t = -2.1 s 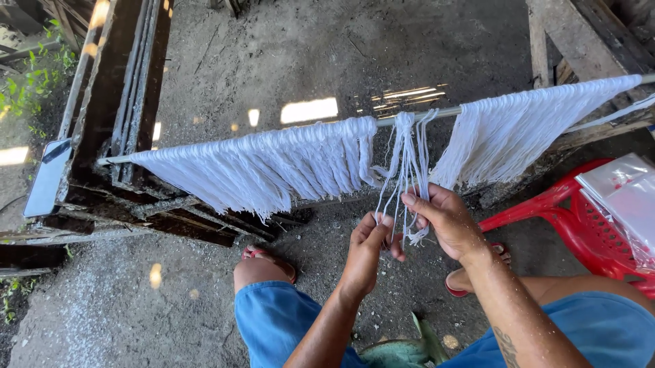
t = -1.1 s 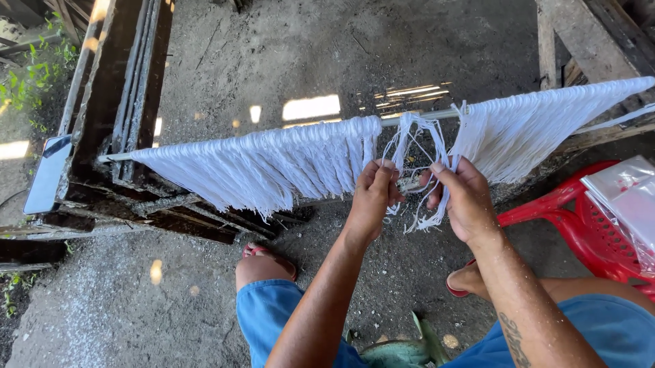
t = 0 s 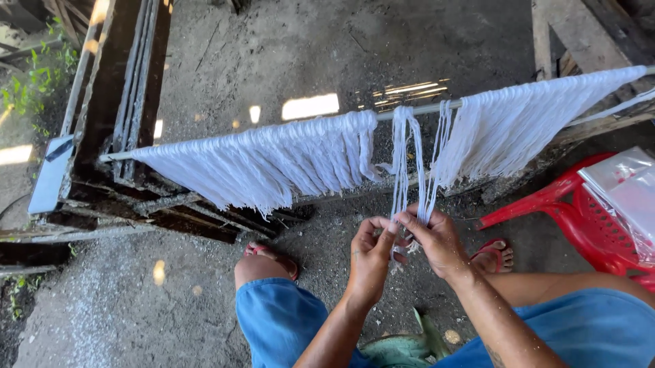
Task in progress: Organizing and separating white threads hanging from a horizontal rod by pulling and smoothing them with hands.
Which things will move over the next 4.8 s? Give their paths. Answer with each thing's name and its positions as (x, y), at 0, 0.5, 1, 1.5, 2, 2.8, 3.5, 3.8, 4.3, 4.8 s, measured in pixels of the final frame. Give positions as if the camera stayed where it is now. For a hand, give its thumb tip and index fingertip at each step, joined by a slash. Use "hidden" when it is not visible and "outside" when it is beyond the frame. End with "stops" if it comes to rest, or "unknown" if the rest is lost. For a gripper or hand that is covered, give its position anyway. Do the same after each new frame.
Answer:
loose white thread bunch: (408, 169) (406, 169) (416, 147) (402, 154) (407, 162) (402, 158) (386, 181) (395, 176) (393, 169) (401, 171)
left hand: (394, 227)/(394, 227) (399, 237)/(397, 242) (405, 162)/(406, 161) (406, 196)/(397, 188) (404, 158)/(404, 163) (373, 150)/(377, 150) (383, 210)/(382, 209) (381, 219)/(383, 219) (385, 223)/(391, 241) (388, 220)/(395, 229)
right hand: (401, 217)/(399, 227) (405, 218)/(390, 228) (463, 220)/(464, 217) (402, 173)/(402, 171) (406, 175)/(407, 179) (429, 145)/(426, 150) (389, 214)/(389, 220) (411, 212)/(410, 217) (390, 196)/(398, 208) (411, 209)/(421, 219)

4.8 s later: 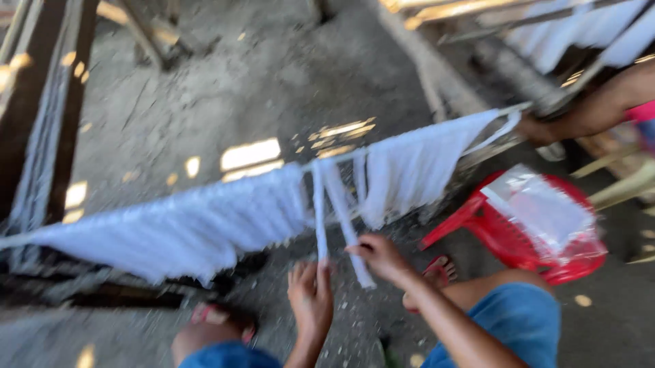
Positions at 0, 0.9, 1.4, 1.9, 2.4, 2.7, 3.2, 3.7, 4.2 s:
left hand: (323, 265)/(332, 272) (329, 270)/(342, 281) (332, 273)/(337, 282) (318, 276)/(319, 278) (307, 282)/(316, 290) (310, 274)/(320, 284) (345, 265)/(344, 269) (341, 276)/(340, 287) (334, 272)/(334, 271)
right hand: (347, 248)/(357, 256) (366, 251)/(373, 254) (347, 266)/(342, 265) (375, 257)/(371, 264) (348, 269)/(354, 275) (362, 249)/(366, 250) (348, 275)/(350, 276) (344, 256)/(339, 257) (337, 256)/(342, 260)

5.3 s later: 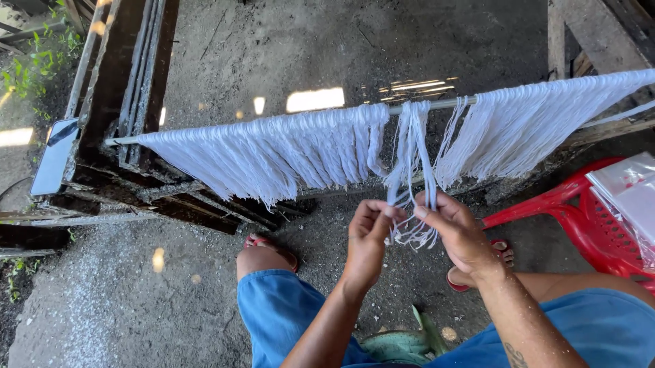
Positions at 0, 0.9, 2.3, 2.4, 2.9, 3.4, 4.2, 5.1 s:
loose white thread bunch: (411, 167) (412, 167) (415, 171) (419, 171) (452, 151) (431, 170) (452, 163) (433, 164)
left hand: (388, 207)/(390, 209) (390, 215)/(392, 218) (406, 246)/(413, 255) (414, 254)/(415, 268) (428, 137)/(422, 123) (423, 176)/(424, 177) (376, 175)/(385, 176) (388, 200)/(396, 204)
right hand: (419, 209)/(416, 205) (408, 208)/(410, 211) (421, 211)/(407, 218) (428, 221)/(418, 233) (475, 218)/(483, 205) (427, 199)/(425, 195) (484, 185)/(474, 199) (467, 210)/(472, 213)

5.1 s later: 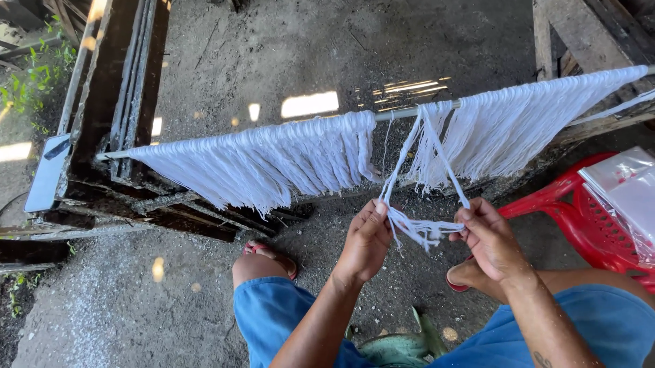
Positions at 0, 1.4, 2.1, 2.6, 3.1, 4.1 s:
left hand: (382, 205)/(390, 209) (423, 227)/(420, 223) (395, 235)/(395, 234) (418, 231)/(415, 231) (407, 237)/(405, 238) (399, 241)/(399, 244)
right hand: (462, 213)/(467, 216) (426, 219)/(427, 218) (449, 212)/(448, 218) (424, 238)/(425, 224) (427, 226)/(426, 227) (428, 223)/(428, 223)

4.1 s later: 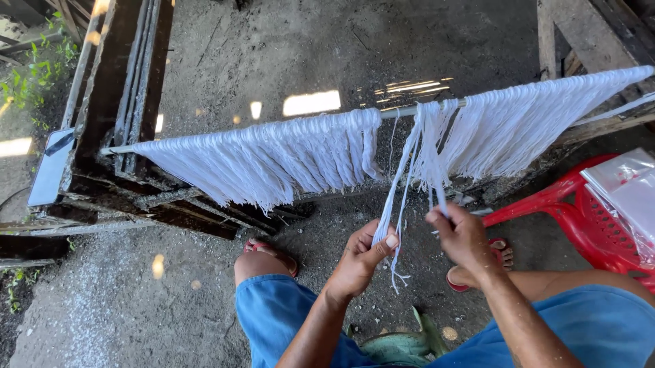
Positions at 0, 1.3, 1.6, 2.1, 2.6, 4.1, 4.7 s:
left hand: (400, 237)/(401, 240) (369, 213)/(374, 216) (380, 224)/(388, 216) (412, 223)/(410, 229) (399, 229)/(401, 234) (398, 222)/(399, 229) (391, 223)/(392, 226)
right hand: (429, 219)/(429, 220) (445, 220)/(440, 223) (433, 223)/(434, 224) (430, 232)/(429, 238) (429, 230)/(428, 236) (409, 213)/(413, 216) (409, 216)/(406, 216)

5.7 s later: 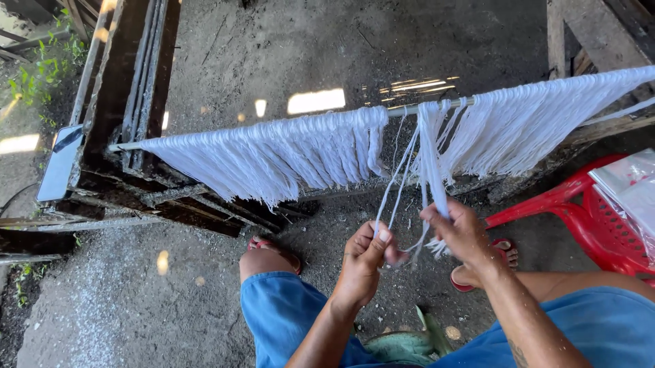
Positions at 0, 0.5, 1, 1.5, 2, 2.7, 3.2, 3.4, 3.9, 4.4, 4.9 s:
loose white thread bunch: (431, 172) (419, 171) (437, 171) (494, 148) hidden hidden hidden hidden hidden hidden hidden
thin white thread bundle: hidden hidden hidden hidden (385, 143) (404, 139) (431, 141) (430, 148) (444, 152) (424, 154) (408, 147)
thick white thread bundle: hidden hidden hidden hidden hidden hidden (391, 156) (391, 170) (380, 160) (381, 167) (389, 169)
left hand: (390, 233)/(392, 241) (415, 240)/(402, 256) (392, 237)/(393, 247) (407, 242)/(408, 243) (376, 120)/(379, 100) (392, 127)/(372, 111) (401, 128)/(374, 112) (384, 137)/(374, 105) (385, 170)/(377, 164) (408, 200)/(408, 205) (399, 195)/(405, 209)
right hand: (427, 215)/(425, 219) (401, 219)/(399, 220) (442, 213)/(441, 212) (506, 197)/(511, 197) (378, 126)/(382, 115) (404, 122)/(404, 121) (416, 147)/(408, 164) (416, 169)/(412, 187) (443, 188)/(434, 199) (398, 196)/(393, 203) (381, 171)/(387, 177)

